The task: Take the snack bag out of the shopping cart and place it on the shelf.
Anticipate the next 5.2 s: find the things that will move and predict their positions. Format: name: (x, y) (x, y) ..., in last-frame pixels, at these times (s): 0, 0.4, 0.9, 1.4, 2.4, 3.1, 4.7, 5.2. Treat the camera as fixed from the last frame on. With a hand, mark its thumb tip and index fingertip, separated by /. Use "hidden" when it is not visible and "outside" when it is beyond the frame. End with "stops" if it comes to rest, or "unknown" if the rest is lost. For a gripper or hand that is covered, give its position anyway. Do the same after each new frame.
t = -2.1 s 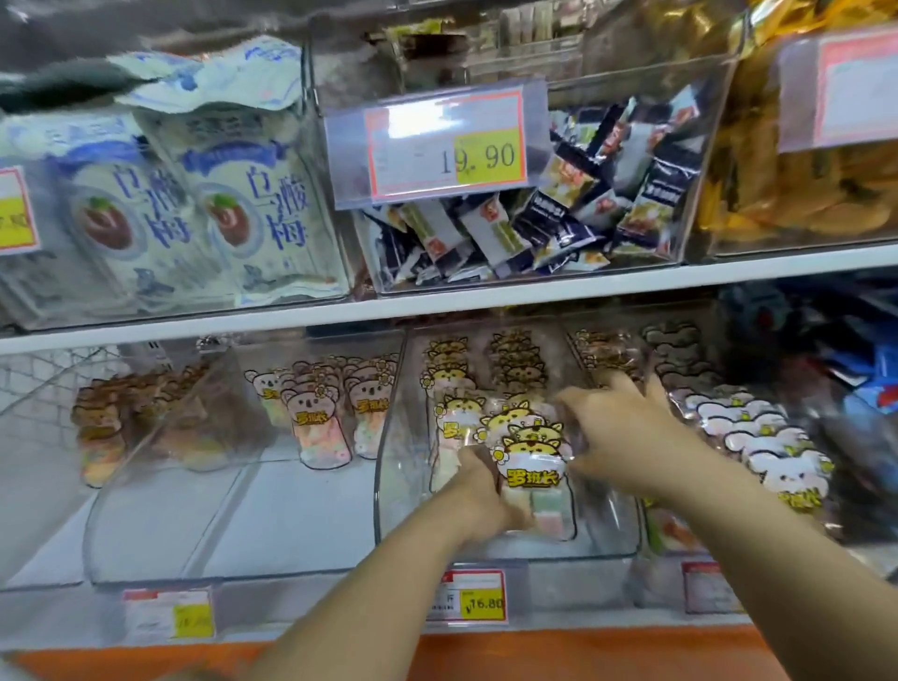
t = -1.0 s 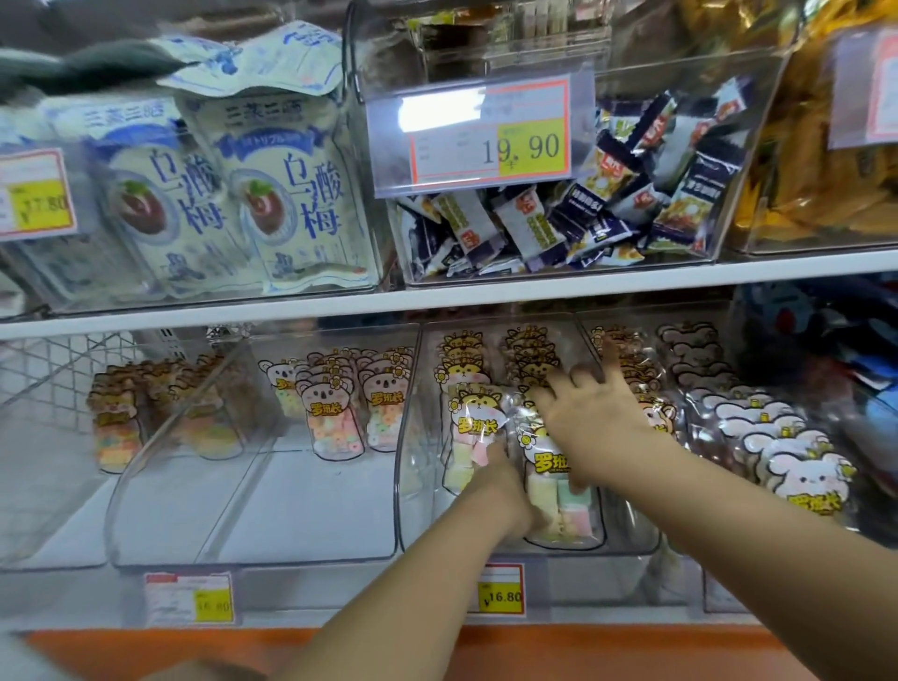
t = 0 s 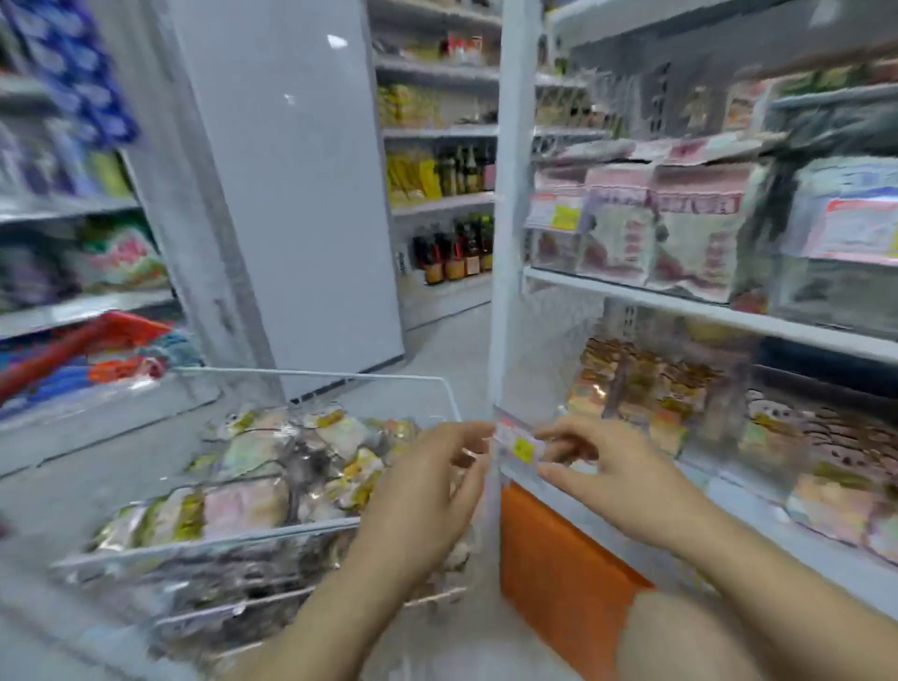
tiger bag of pink marshmallows: hidden (260, 496) (260, 496) (243, 477) (357, 418) (429, 402) outside outside
left hand: (488, 463)/(498, 434) (256, 472)/(260, 453) (230, 444)/(252, 421) (187, 422)/(200, 386) (317, 403)/(288, 391) (439, 405)/(421, 380) outside outside
right hand: (541, 478)/(531, 449) (370, 514)/(359, 454) (346, 526)/(355, 437) (223, 503)/(264, 470) (361, 421)/(367, 427) (437, 386)/(446, 405) outside outside

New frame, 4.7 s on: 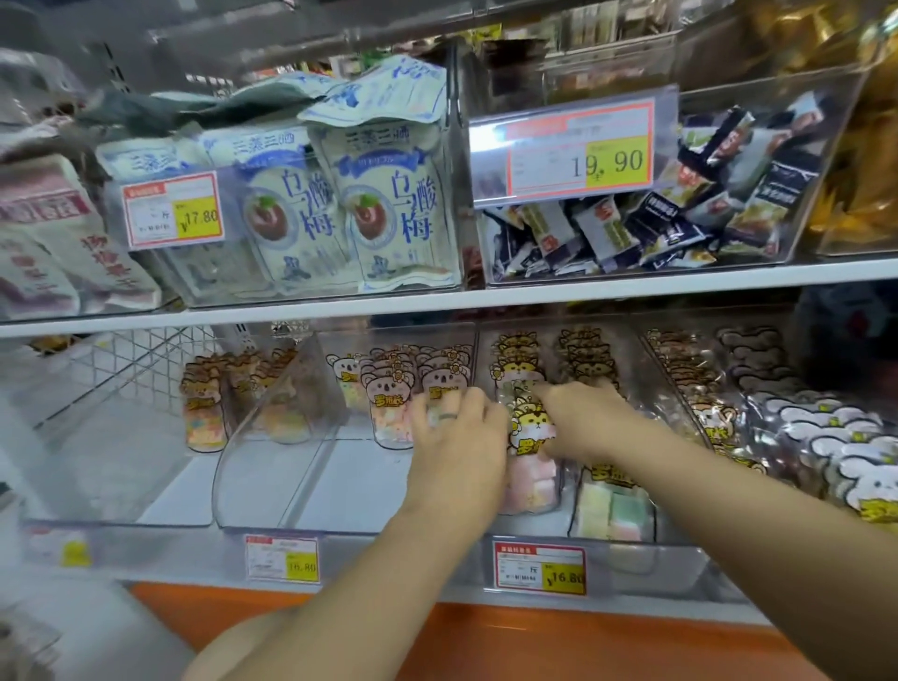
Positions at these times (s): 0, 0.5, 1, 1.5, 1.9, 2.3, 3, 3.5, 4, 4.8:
tiger bag of green and pastel marshmallows: (615, 503) (615, 503) (615, 503) (615, 503) (615, 503) (619, 501) (625, 525) hidden hidden hidden
tiger bag of pink marshmallows: (530, 463) (529, 454) (527, 460) (527, 446) (525, 438) (526, 455) (526, 455) hidden hidden hidden
left hand: (493, 463)/(500, 420) (511, 492)/(524, 486) (505, 500)/(527, 481) (504, 498)/(527, 475) (508, 480)/(530, 468) (584, 517)/(563, 516) (502, 475)/(529, 427) outside outside outside
right hand: (539, 456)/(537, 404) (548, 396)/(543, 379) (526, 406)/(519, 387) (536, 373)/(530, 361) (551, 374)/(539, 374) (644, 501)/(616, 479) (512, 450)/(512, 435) outside outside outside

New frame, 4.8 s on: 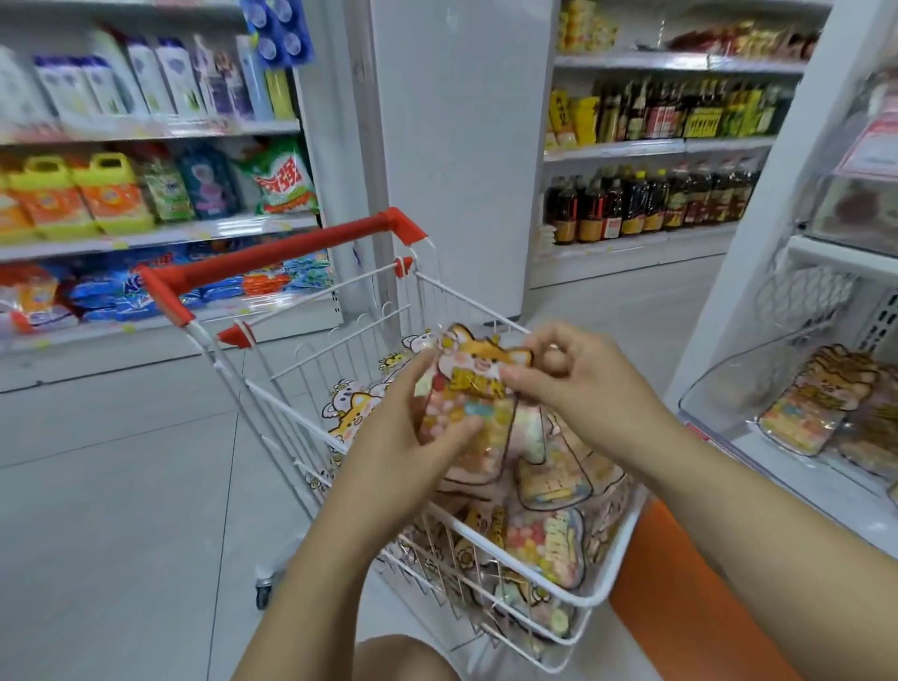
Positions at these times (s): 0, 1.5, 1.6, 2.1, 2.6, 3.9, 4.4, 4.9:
orange fox bags of colorful candy: (467, 410) (482, 368) (479, 370) (526, 365) (470, 350) (872, 432) (891, 415) (878, 463)
left hand: (478, 420)/(449, 360) (486, 355)/(431, 312) (481, 355)/(426, 315) (489, 351)/(476, 339) (464, 358)/(406, 316) (879, 400)/(821, 363) (880, 448)/(855, 355) (864, 487)/(870, 459)
right hand: (498, 375)/(516, 371) (530, 468)/(537, 396) (535, 464)/(536, 386) (551, 365)/(557, 352) (529, 503)/(524, 494) (874, 410)/(858, 393) (897, 437)/outside (885, 470)/(890, 425)

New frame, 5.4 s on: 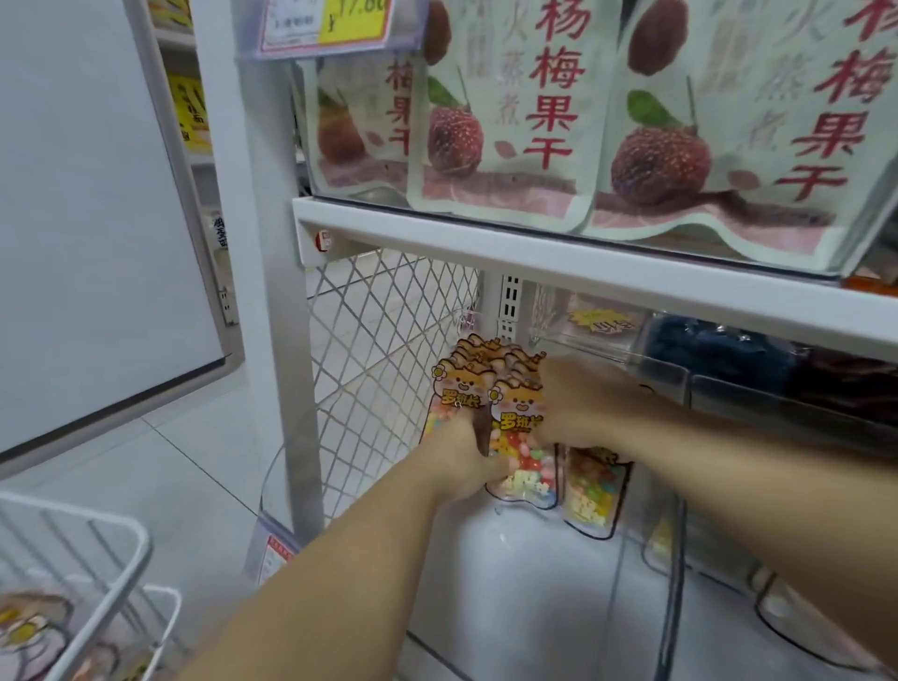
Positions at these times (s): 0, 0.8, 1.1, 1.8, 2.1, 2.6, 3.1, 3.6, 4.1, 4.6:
left hand: (519, 469)/(495, 442) (523, 498)/(454, 405) (519, 494)/(457, 401) (539, 477)/(479, 403) (526, 478)/(474, 416) (524, 483)/(477, 414) (516, 481)/(464, 402) (530, 481)/(461, 389) (518, 503)/(471, 380) (518, 487)/(474, 405)
right hand: (529, 439)/(546, 410) (607, 422)/(590, 404) (611, 443)/(594, 415) (582, 468)/(596, 415) (597, 428)/(596, 395) (523, 394)/(549, 390) (537, 381)/(527, 382) (574, 503)/(518, 440) (567, 527)/(550, 493) (588, 530)/(555, 513)

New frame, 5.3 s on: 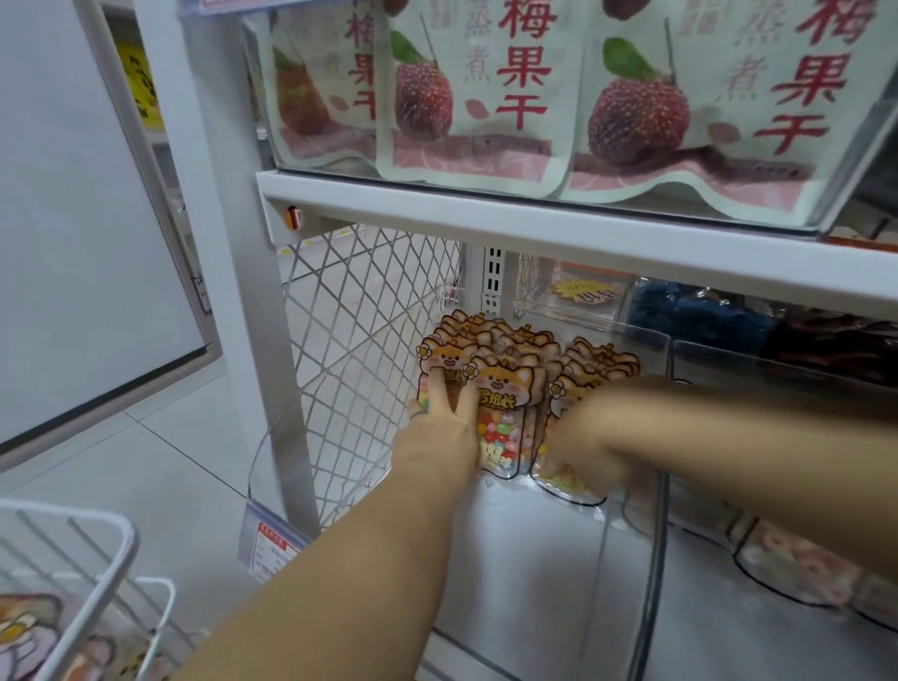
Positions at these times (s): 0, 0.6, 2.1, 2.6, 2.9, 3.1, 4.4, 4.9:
orange fox bags of colorful candy: (500, 417) (499, 419) (481, 410) stops
left hand: (452, 460)/(470, 380) (466, 479)/(466, 402) (438, 571)/(425, 477) unknown
right hand: (599, 477)/(559, 462) (579, 471)/(546, 458) (441, 545)/(412, 501) outside outside outside outside outside

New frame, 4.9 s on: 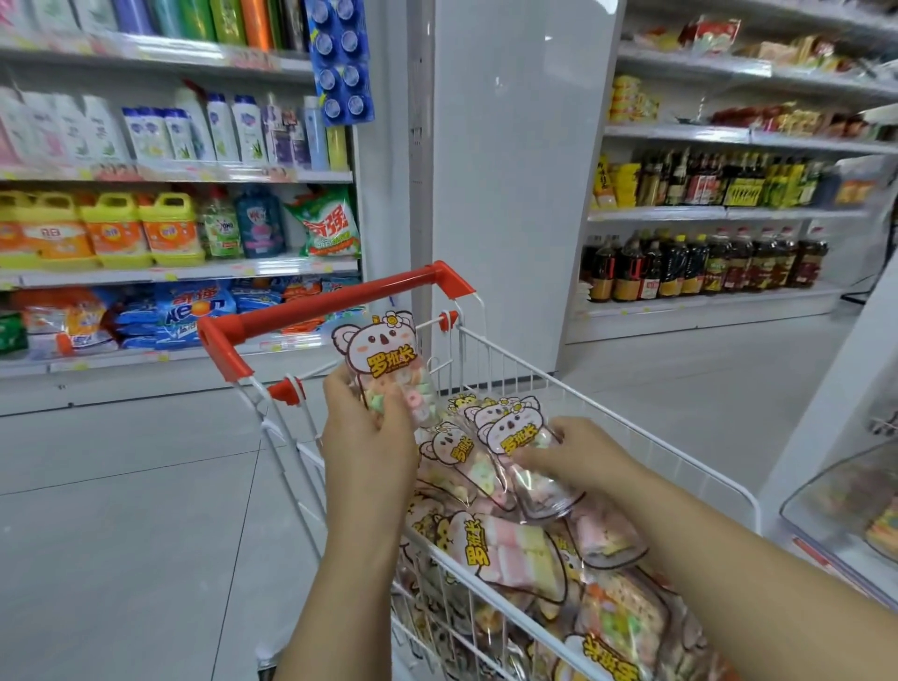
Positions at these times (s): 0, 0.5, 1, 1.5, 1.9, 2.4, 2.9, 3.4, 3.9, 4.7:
koala bags of pastel ring candy: (390, 372) (370, 368) (377, 370) (363, 362) (409, 356) outside outside outside outside outside
left hand: (390, 384)/(364, 355) (370, 391)/(344, 356) (374, 390)/(350, 355) (360, 387)/(334, 347) (409, 376)/(385, 337) outside outside outside outside outside
right hand: (512, 457)/(543, 459) (468, 459)/(469, 442) (427, 479)/(450, 441) (435, 496)/(447, 377) (566, 428)/(606, 385) outside outside outside outside outside

